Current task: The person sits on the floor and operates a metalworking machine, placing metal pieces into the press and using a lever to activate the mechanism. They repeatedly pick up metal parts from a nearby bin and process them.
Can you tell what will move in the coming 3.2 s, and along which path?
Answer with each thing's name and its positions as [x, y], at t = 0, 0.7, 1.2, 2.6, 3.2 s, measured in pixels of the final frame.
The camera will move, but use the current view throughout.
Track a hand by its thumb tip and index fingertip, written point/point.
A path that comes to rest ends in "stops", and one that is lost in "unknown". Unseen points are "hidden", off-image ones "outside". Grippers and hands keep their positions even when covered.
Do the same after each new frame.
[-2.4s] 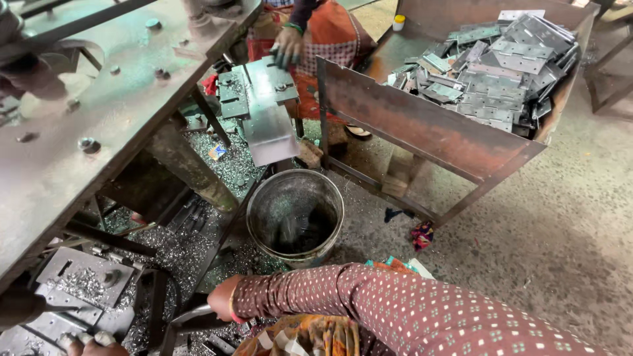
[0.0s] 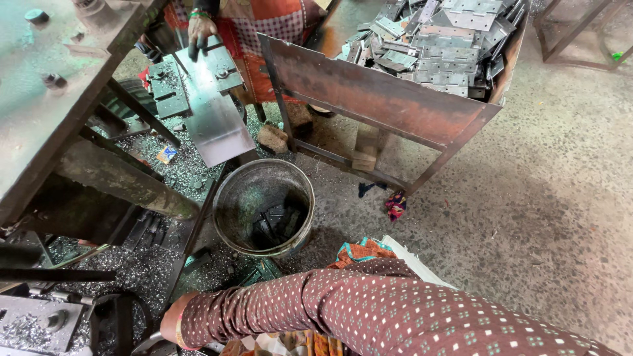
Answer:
metal press lever handle: [147, 343] [152, 297] [158, 313] [185, 298] [172, 306]
left hand: [115, 338]/[111, 335] [123, 315]/[121, 309] [57, 347]/[62, 349] [43, 350]/[48, 342] outside
right hand: [194, 341]/[195, 330] [194, 305]/[195, 295] [186, 317]/[186, 296] [211, 302]/[218, 285] [191, 313]/[199, 287]

